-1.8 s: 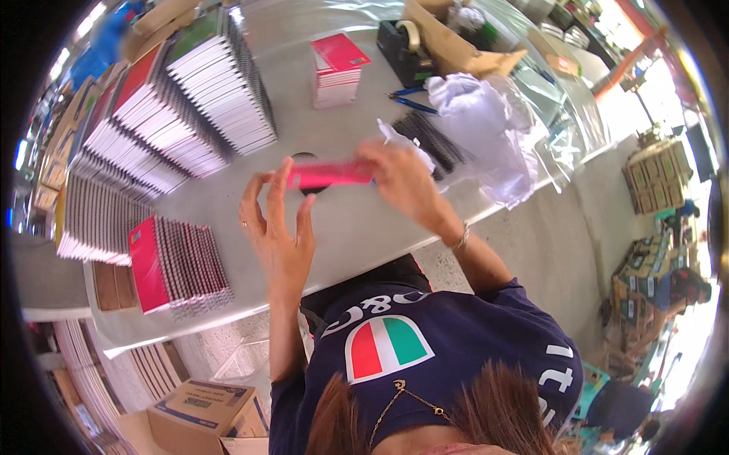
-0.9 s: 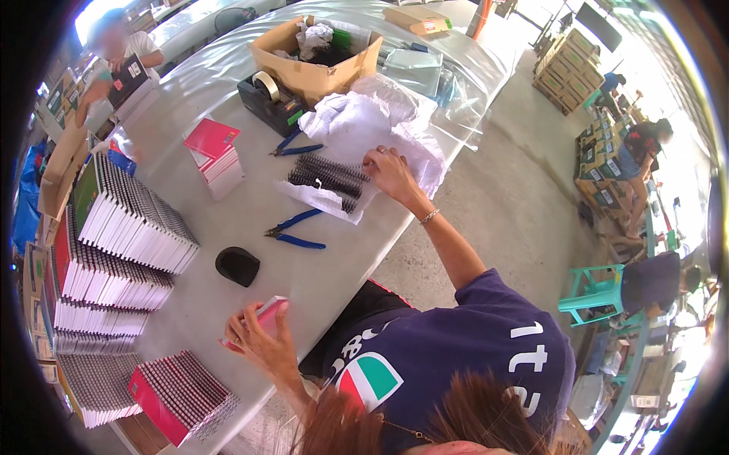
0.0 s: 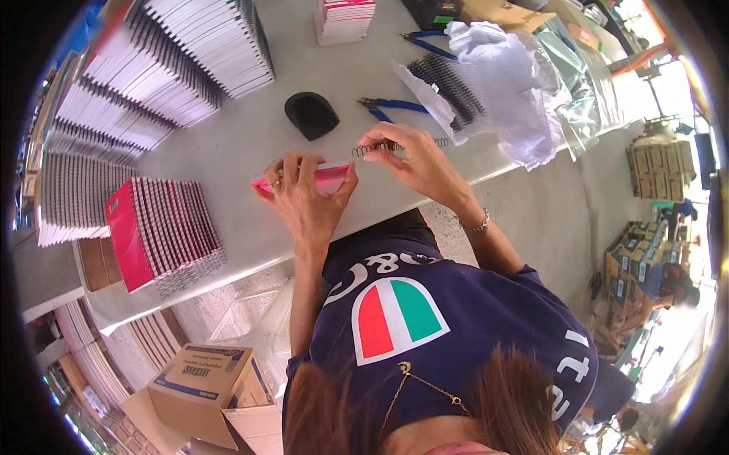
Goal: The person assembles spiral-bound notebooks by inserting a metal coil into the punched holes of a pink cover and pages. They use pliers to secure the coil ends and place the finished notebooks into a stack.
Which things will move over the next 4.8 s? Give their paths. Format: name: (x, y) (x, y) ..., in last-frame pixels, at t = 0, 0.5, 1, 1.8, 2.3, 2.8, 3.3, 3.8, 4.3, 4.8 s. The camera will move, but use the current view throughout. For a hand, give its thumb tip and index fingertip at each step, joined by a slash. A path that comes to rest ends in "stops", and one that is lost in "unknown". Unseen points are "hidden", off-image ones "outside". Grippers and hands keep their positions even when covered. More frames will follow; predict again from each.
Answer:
pink notebook: (308, 180) (306, 183) (303, 181) (297, 188) (286, 185) (283, 189) (288, 179) (292, 187) (291, 183) (298, 172)
black metal spiral coil: (399, 146) (381, 153) (377, 154) (377, 171) (359, 172) (359, 190) (350, 176) (332, 181) (312, 178) (302, 159)
black rounded rubber pad: (311, 115) (311, 115) (311, 115) (307, 119) (344, 158) (332, 171) (318, 162) (312, 169) (297, 170) (296, 114)
left hand: (347, 171)/(322, 163) (345, 176)/(320, 166) (331, 172)/(317, 162) (319, 188)/(272, 178) (309, 187)/(251, 178) (310, 194)/(248, 173) (288, 189)/(252, 164) (278, 197)/(263, 179) (275, 195)/(263, 174) (279, 181)/(266, 169)
right hand: (370, 156)/(366, 143) (361, 166)/(355, 155) (353, 163)/(353, 153) (337, 144)/(329, 130) (381, 151)/(357, 149) (355, 181)/(353, 166) (346, 169)/(351, 161) (345, 168)/(343, 161) (324, 173)/(330, 160) (309, 133)/(310, 101)

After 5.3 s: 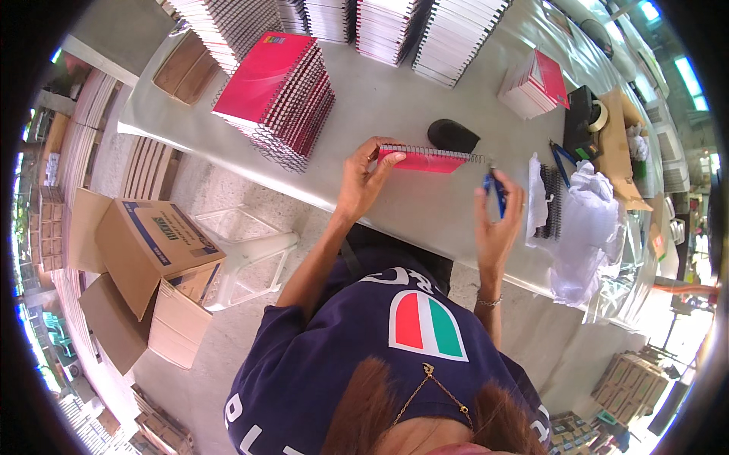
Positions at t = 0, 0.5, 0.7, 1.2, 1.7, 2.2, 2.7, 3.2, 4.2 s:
pink notebook: (423, 160) (424, 163) (425, 161) (358, 77) (260, 65) stops
pink notebook: (551, 77) (551, 77) (551, 77) (551, 77) (551, 77) (551, 77) (551, 78) (527, 107) (432, 180)
black metal spiral coil: (435, 152) (430, 153) (430, 149) (341, 39) (288, 76) stops
blue-handled pliers: (496, 189) (396, 194) (400, 201) (504, 185) (506, 185) stops
left hand: (400, 154)/(398, 146) (380, 167)/(398, 149) (381, 170)/(398, 149) (301, 89)/(280, 65) (210, 79)/(203, 77) (213, 92)/(207, 87) (336, 123)/(333, 116) (499, 117)/(489, 90) (438, 198)/(423, 173)
right hand: (476, 192)/(495, 173) (391, 205)/(404, 176) (393, 211)/(396, 192) (496, 185)/(509, 170) (495, 189)/(509, 173) (498, 186)/(510, 171) (556, 92)/(554, 95) (519, 143)/(518, 137) (581, 234)/(582, 237)

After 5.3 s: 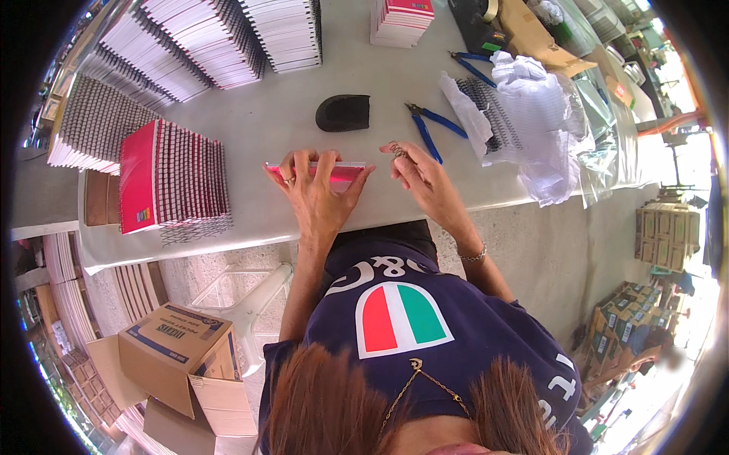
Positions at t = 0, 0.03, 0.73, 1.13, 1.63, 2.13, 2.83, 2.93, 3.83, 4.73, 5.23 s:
pink notebook: (323, 173) (322, 173) (313, 176) (310, 176) (312, 172) (304, 162) (318, 158) (318, 160) (318, 162) (344, 171) (352, 162)
black metal spiral coil: (398, 151) (396, 155) (392, 167) (383, 156) (404, 152) (386, 161) (388, 176) (386, 177) (397, 197) (348, 178) (347, 149)
black rounded rubber pad: (343, 113) (343, 113) (343, 113) (343, 113) (343, 113) (343, 113) (335, 101) (355, 115) (374, 166) (350, 145) (377, 98)
left hand: (363, 170)/(338, 163) (362, 171)/(338, 163) (355, 173)/(344, 163) (348, 173)/(341, 149) (332, 169)/(296, 151) (320, 165)/(282, 149) (314, 162)/(290, 141) (321, 165)/(289, 141) (346, 176)/(299, 131) (321, 163)/(298, 123) (363, 137)/(339, 104)
right hand: (396, 163)/(392, 155) (394, 165)/(390, 156) (376, 173)/(369, 161) (372, 164)/(371, 158) (366, 162)/(366, 158) (365, 141)/(351, 128) (341, 118)/(338, 117) (373, 113)/(356, 125) (406, 172)/(399, 175) (356, 164)/(348, 159) (339, 125)/(350, 93)

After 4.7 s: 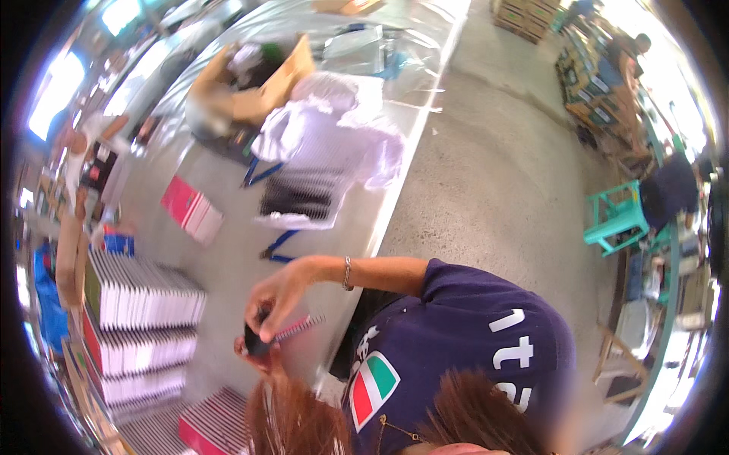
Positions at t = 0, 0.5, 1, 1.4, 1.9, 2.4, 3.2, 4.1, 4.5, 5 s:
pink notebook: (289, 330) (279, 327) (265, 337) (265, 332) (267, 346) (273, 324) (280, 327) (272, 329) (264, 331) (259, 350)
black metal spiral coil: (298, 328) (271, 323) (296, 283) (295, 284) (297, 295) (302, 287) (304, 284) (309, 286) (256, 316) (242, 327)
black rounded rubber pad: (256, 336) (239, 289) (240, 280) stops
left hand: (274, 341)/(240, 336) (267, 309)/(237, 307) (260, 314)/(237, 311) (255, 322)/(240, 320) (252, 349)/(251, 342) (249, 339)/(254, 335) (257, 333)/(258, 325) (249, 331)/(252, 325) (245, 335)/(241, 331) (238, 350)/(234, 346)
right hand: (268, 344)/(270, 337) (244, 328)/(227, 306) (256, 345)/(255, 327) (256, 338)/(254, 327) (258, 352)/(253, 344) (256, 342)/(256, 336) (258, 331)/(252, 324) (251, 329)/(248, 322) (240, 338)/(236, 324) (230, 346)/(229, 339)

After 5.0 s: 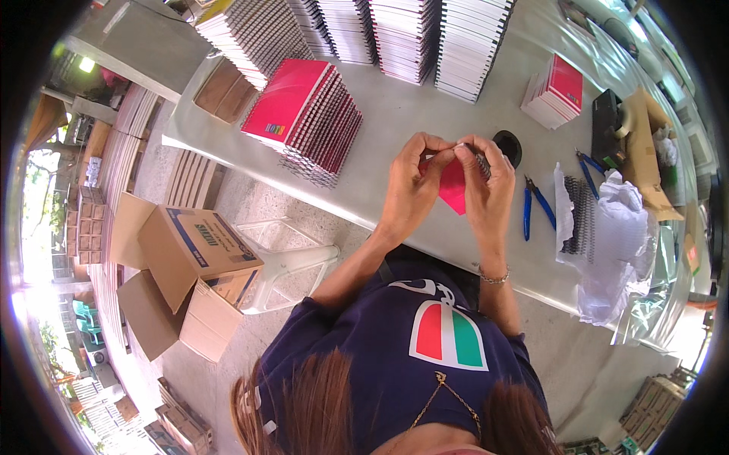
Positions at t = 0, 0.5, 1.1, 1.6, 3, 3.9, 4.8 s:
pink notebook: (452, 182) (448, 155) (307, 88) (258, 72) hidden hidden (280, 98)
black metal spiral coil: (482, 165) (439, 135) (335, 80) (283, 62) hidden hidden (303, 107)
black rounded rubber pad: (507, 148) (507, 148) (507, 148) (507, 148) (507, 148) (491, 145) (536, 150)
left hand: (446, 153)/(449, 147) (434, 158)/(427, 146) (300, 103)/(292, 94) (233, 69)/(237, 55) (345, 86)/(348, 66) (455, 151)/(456, 128) (521, 153)/(519, 129)
right hand: (460, 149)/(464, 146) (472, 116)/(463, 116) (337, 6)/(321, 19) outside/(279, 8) (425, 173)/(424, 171) (435, 220)/(438, 217) (577, 90)/(580, 99)

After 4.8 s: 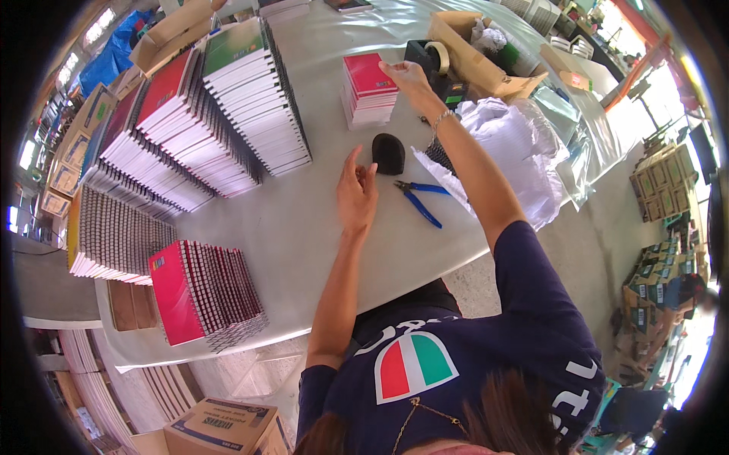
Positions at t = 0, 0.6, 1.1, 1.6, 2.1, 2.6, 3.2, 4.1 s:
pink notebook: (369, 73) (373, 59) (355, 166) (351, 221) stops
black metal spiral coil: hidden hidden hidden (467, 159) (468, 174) (422, 217) (434, 212) (432, 217)
left hand: (377, 166)/(360, 148) (336, 151)/(325, 138) (346, 176)/(339, 165) (357, 223)/(341, 207) (369, 214)/(337, 208) (369, 215)/(350, 207) (365, 219)/(356, 207) (361, 218)/(352, 207)
right hand: (382, 68)/(390, 72) (383, 74)/(395, 63) (407, 171)/(417, 154) (478, 175)/(483, 168) (471, 167)/(463, 160) (378, 220)/(378, 214) (385, 219)/(384, 218) (381, 225)/(386, 225)

